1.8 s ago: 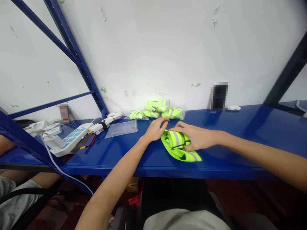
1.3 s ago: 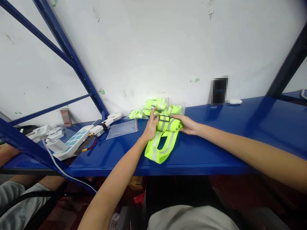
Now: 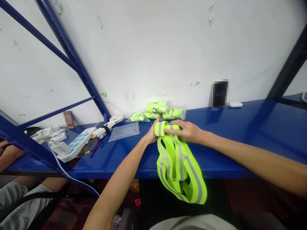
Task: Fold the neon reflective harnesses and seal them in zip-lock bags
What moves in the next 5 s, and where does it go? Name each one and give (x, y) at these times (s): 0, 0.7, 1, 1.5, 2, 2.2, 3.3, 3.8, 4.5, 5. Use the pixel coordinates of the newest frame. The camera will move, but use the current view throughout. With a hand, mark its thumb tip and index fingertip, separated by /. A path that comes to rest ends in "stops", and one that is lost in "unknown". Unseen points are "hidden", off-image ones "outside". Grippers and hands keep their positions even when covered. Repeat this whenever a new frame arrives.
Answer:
neon yellow reflective harness: (177, 158) (172, 155) (170, 161) (173, 163) (175, 163) (175, 163) (174, 161) stops
left hand: (160, 117)/(172, 126) (165, 129)/(164, 115) (167, 125)/(164, 128) (162, 123)/(171, 122) (171, 129)/(170, 128) (174, 133)/(173, 126) (174, 127)/(173, 123) (172, 126)/(171, 123) (169, 124)/(170, 121) (173, 128)/(171, 125)
right hand: (175, 133)/(166, 131) (180, 129)/(169, 120) (174, 126)/(177, 130) (174, 126)/(173, 126) (173, 128)/(175, 129) (175, 127)/(177, 129) (175, 126)/(174, 126) (174, 125)/(171, 120) (177, 118)/(176, 114) (176, 120)/(174, 116)

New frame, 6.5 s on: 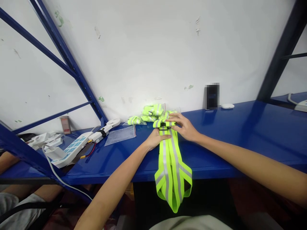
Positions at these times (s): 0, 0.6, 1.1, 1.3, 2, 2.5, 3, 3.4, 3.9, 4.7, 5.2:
neon yellow reflective harness: (171, 163) (170, 157) (171, 152) (171, 157) (166, 152) (167, 150) (166, 152) (166, 149) (166, 142) (166, 137) (164, 135)
left hand: (173, 136)/(171, 128) (170, 131)/(169, 126) (168, 129)/(169, 126) (171, 131)/(170, 125) (168, 131)/(167, 124) (166, 126)/(161, 119) (164, 125)/(170, 125) (159, 120)/(164, 120) (159, 121)/(164, 120) (160, 123)/(164, 121) (163, 126)/(162, 125)
right hand: (172, 126)/(165, 122) (169, 127)/(168, 112) (174, 123)/(174, 118) (175, 124)/(172, 120) (169, 126)/(168, 114) (168, 124)/(168, 116) (171, 126)/(163, 120) (172, 124)/(165, 116) (168, 127)/(166, 124) (169, 124)/(168, 121) (170, 124)/(168, 120)

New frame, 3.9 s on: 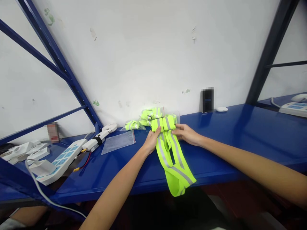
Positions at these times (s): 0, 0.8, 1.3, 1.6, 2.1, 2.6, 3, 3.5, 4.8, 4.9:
neon yellow reflective harness: (169, 148) (169, 143) (167, 141) (169, 143) (170, 144) (168, 138) (168, 134) (164, 134) (164, 131) (161, 130)
left hand: (161, 127)/(165, 125) (163, 128)/(166, 125) (166, 131)/(164, 130) (166, 133)/(164, 129) (164, 127)/(170, 127) (164, 135)/(161, 122) (164, 138)/(162, 126) (162, 137)/(160, 127) (162, 129)/(158, 126) (159, 128)/(154, 124)
right hand: (171, 132)/(168, 129) (172, 129)/(169, 126) (173, 129)/(170, 125) (172, 132)/(171, 123) (176, 131)/(168, 123) (171, 131)/(170, 119) (173, 133)/(167, 122) (172, 143)/(166, 122) (169, 130)/(169, 124) (166, 130)/(165, 123)

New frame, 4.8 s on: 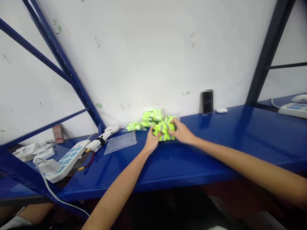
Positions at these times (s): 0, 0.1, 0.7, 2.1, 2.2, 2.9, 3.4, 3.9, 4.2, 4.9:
neon yellow reflective harness: (164, 132) (162, 131) (154, 134) (152, 138) (153, 137) (158, 132) (158, 136) (160, 134) (159, 136) (161, 135)
clear zip-lock bag: (121, 142) (121, 142) (121, 142) (121, 142) (121, 142) (135, 140) (144, 139) stops
left hand: (163, 130)/(159, 127) (160, 129)/(155, 125) (154, 127)/(152, 126) (148, 126)/(148, 124) (142, 124)/(145, 125) (147, 136)/(146, 141) (150, 136)/(152, 138) (153, 128)/(153, 133) (153, 129)/(153, 133) (155, 129)/(156, 131)
right hand: (169, 131)/(170, 125) (166, 130)/(166, 123) (157, 134)/(154, 125) (158, 145)/(148, 128) (157, 144)/(150, 126) (160, 138)/(155, 123) (160, 140)/(152, 131) (162, 139)/(156, 129) stops

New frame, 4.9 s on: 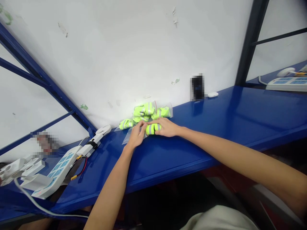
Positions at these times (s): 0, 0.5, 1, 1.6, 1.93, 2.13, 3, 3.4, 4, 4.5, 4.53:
neon yellow reflective harness: (153, 129) (154, 126) (155, 123) (154, 121) (154, 118) (154, 120) (158, 127) (155, 117) (152, 120) stops
clear zip-lock bag: (134, 135) (134, 133) (139, 131) (139, 131) (139, 129) (139, 129) (137, 133) (136, 122) (131, 122) stops
left hand: (146, 124)/(148, 126) (151, 132)/(150, 122) (148, 130)/(148, 117) (150, 130)/(147, 118) (144, 129)/(145, 118) (145, 128)/(145, 116) (148, 133)/(154, 121) (144, 124)/(141, 123) (144, 125)/(144, 129) (146, 127)/(146, 132) (146, 127)/(146, 132)
right hand: (156, 132)/(148, 125) (157, 129)/(153, 122) (157, 126)/(156, 121) (160, 123)/(155, 117) (160, 122)/(157, 115) (159, 123)/(158, 117) (162, 130)/(151, 125) (158, 122)/(152, 119) (155, 124)/(150, 121) stops

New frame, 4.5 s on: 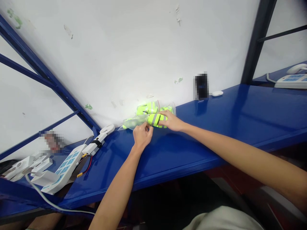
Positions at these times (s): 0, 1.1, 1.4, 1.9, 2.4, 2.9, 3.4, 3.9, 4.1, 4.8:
neon yellow reflective harness: (156, 120) (157, 121) (157, 122) (156, 129) (154, 125) (152, 127) (151, 129) (150, 124) (148, 124) (150, 140)
clear zip-lock bag: (136, 121) (141, 122) (144, 123) (147, 129) (147, 128) (148, 128) (149, 130) (151, 123) (149, 122) (154, 137)
left hand: (149, 127)/(149, 131) (150, 125)/(150, 129) (157, 129)/(157, 130) (155, 135)/(155, 126) (156, 132)/(152, 121) (157, 131)/(154, 120) (156, 131)/(158, 122) (151, 125)/(153, 119) (149, 123)/(151, 119) (138, 120)/(141, 118)
right hand: (158, 123)/(154, 119) (159, 124)/(160, 119) (160, 125)/(161, 119) (159, 136)/(158, 125) (159, 128)/(154, 120) (156, 128)/(152, 124) (157, 128)/(153, 130) (160, 116)/(158, 120) (162, 110)/(162, 116) (160, 124)/(161, 126)

